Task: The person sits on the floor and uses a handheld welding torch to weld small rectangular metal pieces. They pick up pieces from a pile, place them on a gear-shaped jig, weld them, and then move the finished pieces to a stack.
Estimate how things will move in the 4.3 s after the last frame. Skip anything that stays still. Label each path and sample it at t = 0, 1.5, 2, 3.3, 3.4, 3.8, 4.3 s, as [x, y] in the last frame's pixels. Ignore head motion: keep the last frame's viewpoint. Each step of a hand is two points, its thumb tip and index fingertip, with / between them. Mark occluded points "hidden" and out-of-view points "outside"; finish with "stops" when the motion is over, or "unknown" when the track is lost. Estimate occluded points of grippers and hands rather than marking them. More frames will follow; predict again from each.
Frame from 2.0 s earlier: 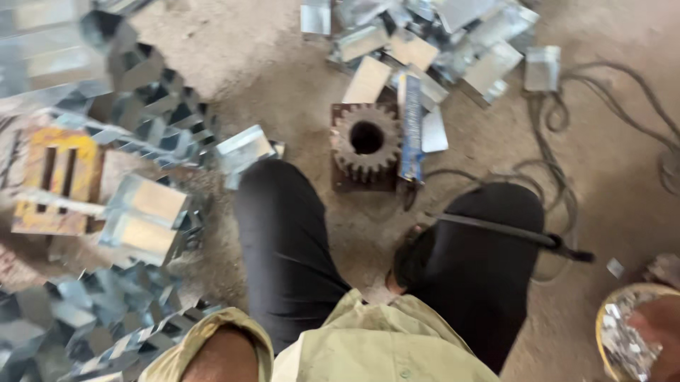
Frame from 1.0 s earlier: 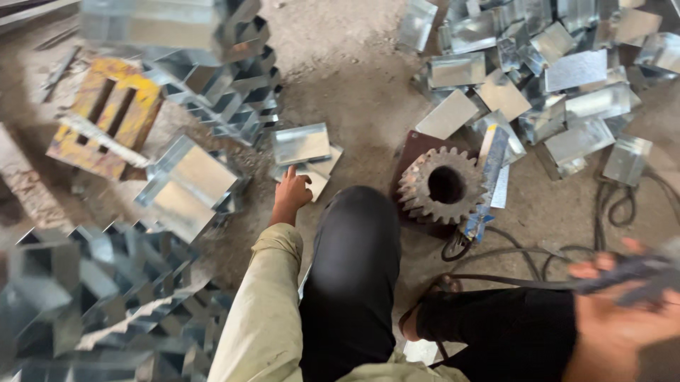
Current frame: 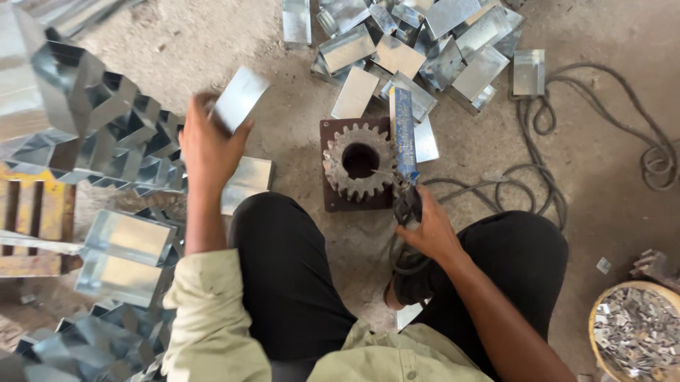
welding electrode holder: [406, 204] [453, 186] hidden [458, 182] [463, 181] [467, 181] [471, 178]
rectangular sheet metal box: [237, 101] [368, 137] hidden [377, 136] [377, 136] [377, 136] [357, 116]
left hand: [250, 126]/[213, 102] [354, 148]/[356, 113] [343, 107]/[343, 77] [341, 104]/[338, 75] [342, 102]/[336, 73] [357, 131]/[353, 94] [356, 116]/[345, 111]
right hand: [397, 226]/[417, 183] [426, 208]/[475, 172] [431, 202]/[477, 169] [432, 201]/[479, 168] [435, 198]/[479, 169] [433, 198]/[488, 168] [434, 195]/[491, 167]

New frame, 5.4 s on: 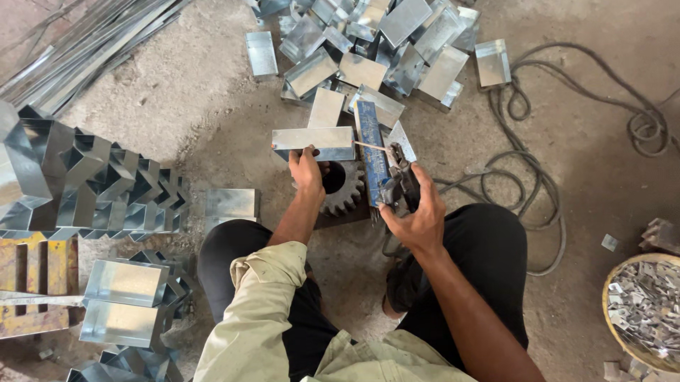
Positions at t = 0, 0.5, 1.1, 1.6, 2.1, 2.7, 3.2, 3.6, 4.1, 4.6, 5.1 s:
welding electrode holder: [402, 180] [407, 180] [403, 177] [414, 174] [414, 174] [413, 173] [409, 175] [413, 174] [413, 174] [422, 173] [421, 174]
rectangular sheet metal box: [313, 143] [316, 144] [313, 141] [314, 143] [314, 148] [304, 160] [322, 160] [332, 156] [332, 156] [332, 156] [324, 150]
left hand: [310, 147]/[310, 148] [311, 147]/[311, 148] [311, 146]/[311, 145] [309, 145]/[309, 145] [309, 147]/[309, 147] [313, 161]/[317, 145] [335, 151]/[339, 141] [307, 126]/[311, 112] [303, 123]/[302, 106] [336, 153]/[320, 125] [324, 166]/[324, 144]
right hand: [383, 203]/[416, 164] [387, 202]/[421, 165] [386, 199]/[415, 162] [389, 196]/[427, 159] [389, 198]/[428, 160] [391, 197]/[428, 159] [389, 198]/[421, 160] [392, 197]/[422, 159] [396, 198]/[422, 160] [397, 197]/[436, 160] [397, 195]/[435, 159]

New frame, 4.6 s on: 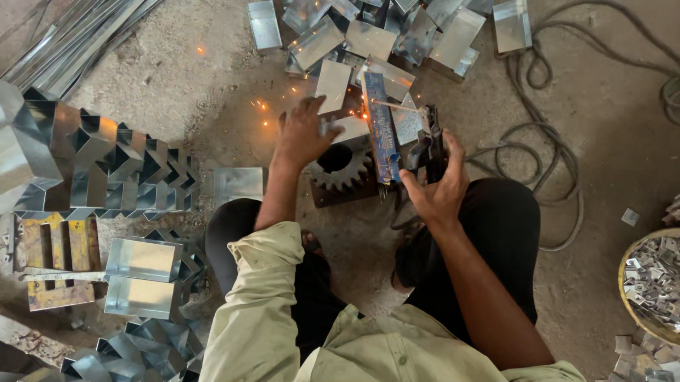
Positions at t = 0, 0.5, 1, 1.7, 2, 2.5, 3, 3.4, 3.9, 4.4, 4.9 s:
welding electrode holder: [430, 146] [429, 147] [431, 143] [417, 144] [411, 148] [412, 150] [411, 148] [419, 146] [421, 150] [429, 155] [413, 145]
rectangular sheet metal box: [336, 131] [326, 122] [312, 105] [318, 115] [320, 114] [320, 114] [320, 112] [322, 113] [270, 137] hidden hidden
left hand: [339, 125]/[322, 95] [326, 139]/[327, 116] [318, 114]/[306, 107] [316, 117]/[311, 118] [317, 114]/[314, 120] [319, 116]/[315, 120] [319, 114]/[314, 115] [319, 113]/[317, 116] [270, 116]/[263, 118] [250, 129]/[254, 99] [249, 259]/[240, 246]
right hand: [403, 171]/[446, 132] [403, 170]/[445, 131] [403, 167]/[447, 128] [394, 170]/[434, 130] [391, 173]/[425, 132] [391, 173]/[423, 135] [390, 174]/[424, 133] [396, 169]/[435, 131] [396, 171]/[438, 134] [403, 175]/[443, 138] [398, 168]/[420, 135]

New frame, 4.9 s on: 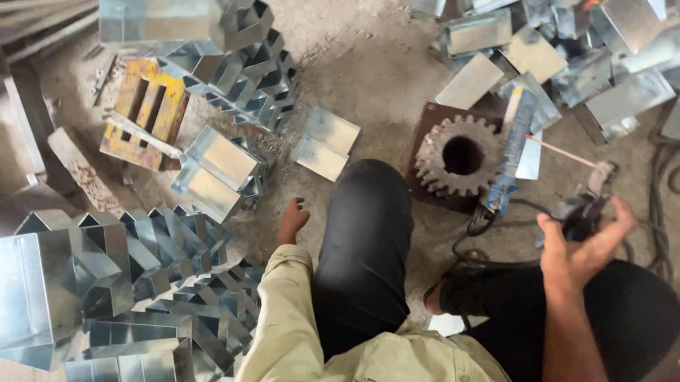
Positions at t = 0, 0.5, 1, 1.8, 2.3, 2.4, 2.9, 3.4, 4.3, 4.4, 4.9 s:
welding electrode holder: [586, 209] [581, 195] [582, 187] [597, 221] [636, 264] [625, 259] [598, 255] [589, 253] stops
rectangular sheet metal box: [319, 158] [303, 163] [317, 173] [326, 195] [473, 99] [545, 127] [529, 179] [577, 211] stops
rectangular sheet metal box: [333, 129] [333, 129] [295, 153] [281, 211] hidden hidden hidden hidden hidden hidden hidden
left hand: [306, 210]/[303, 194] [312, 167]/[322, 146] [324, 200]/[312, 163] [315, 216]/[314, 206] [414, 125]/[380, 81] [455, 136]/[434, 90] [456, 166]/[471, 136] [488, 151]/[499, 119] [485, 100]/[482, 82] [485, 101]/[481, 83] [483, 97]/[478, 74]
right hand: [545, 220]/[608, 205] [542, 210]/[604, 195] [543, 206]/[603, 191] [549, 228]/[628, 212] [575, 259]/[669, 253] [573, 258]/[652, 249] [558, 254]/[640, 244] [552, 257]/[631, 236] [550, 252]/[627, 233] stops

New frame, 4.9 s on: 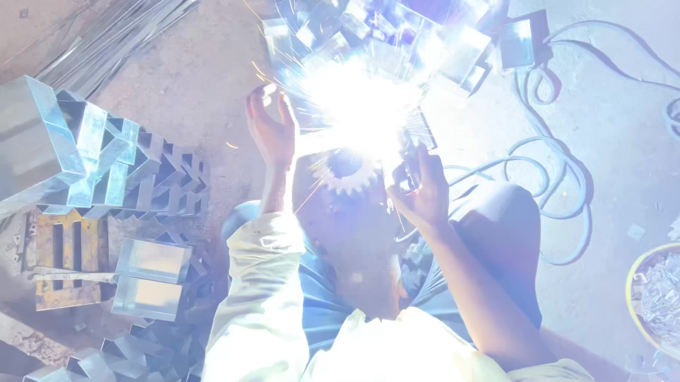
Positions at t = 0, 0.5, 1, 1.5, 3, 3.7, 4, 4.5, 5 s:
welding electrode holder: [409, 164] [421, 157] [418, 155] [409, 160] [426, 154] [423, 155] stops
rectangular sheet metal box: [328, 140] [328, 140] [329, 115] [331, 120] [331, 133] [338, 139] [340, 138] stops
left hand: [281, 97]/[267, 84] [344, 139]/[323, 104] [326, 118]/[319, 113] [326, 122]/[324, 122] [328, 128]/[328, 126] [340, 129]/[349, 121] [338, 131]/[345, 119] [319, 107]/[324, 96] [321, 109]/[326, 98]
right hand: [392, 178]/[422, 139] [398, 173]/[433, 135] [396, 172]/[432, 134] [391, 177]/[424, 136] [402, 169]/[438, 131] [399, 171]/[434, 133] [397, 175]/[432, 136] stops

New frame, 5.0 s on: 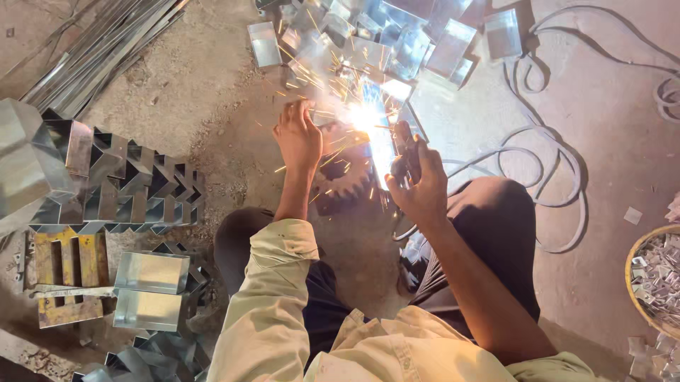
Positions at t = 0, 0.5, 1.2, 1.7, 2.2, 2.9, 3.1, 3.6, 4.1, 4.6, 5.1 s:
welding electrode holder: [406, 156] [414, 154] [414, 155] [398, 158] [398, 157] [398, 157] [397, 157] [411, 154] [406, 161] [395, 166] [396, 161]
rectangular sheet metal box: [333, 139] [333, 139] [331, 137] [320, 127] [322, 127] [320, 127] [319, 126] [313, 135] [306, 33] stops
left hand: [306, 114]/[310, 103] [286, 110]/[287, 93] [336, 152]/[322, 133] [319, 129]/[311, 124] [321, 128]/[319, 129] [323, 126]/[323, 128] [322, 129]/[323, 131] [308, 134]/[286, 129] [325, 109]/[307, 61] [249, 270]/[237, 267] [274, 303]/[271, 293]
right hand: [390, 174]/[419, 137] [392, 173]/[424, 134] [392, 171]/[425, 132] [383, 175]/[411, 132] [383, 175]/[411, 134] [385, 174]/[410, 134] [392, 169]/[409, 144] [389, 171]/[422, 130] [387, 175]/[417, 140] [377, 181]/[396, 161] [380, 176]/[392, 156]

